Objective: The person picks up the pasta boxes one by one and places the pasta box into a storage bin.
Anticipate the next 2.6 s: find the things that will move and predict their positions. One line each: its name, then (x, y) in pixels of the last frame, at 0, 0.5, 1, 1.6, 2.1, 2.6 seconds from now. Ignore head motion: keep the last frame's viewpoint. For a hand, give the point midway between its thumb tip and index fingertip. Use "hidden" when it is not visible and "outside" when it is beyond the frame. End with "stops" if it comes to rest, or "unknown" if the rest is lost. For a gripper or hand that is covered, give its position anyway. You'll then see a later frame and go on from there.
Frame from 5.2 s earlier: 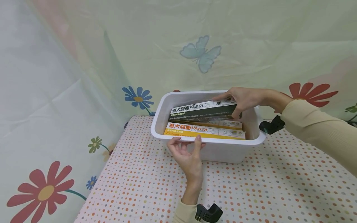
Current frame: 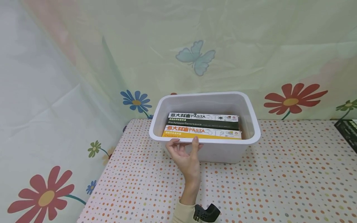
dark green and white pasta box: (349, 132) hidden hidden (221, 105) (205, 119) (203, 125)

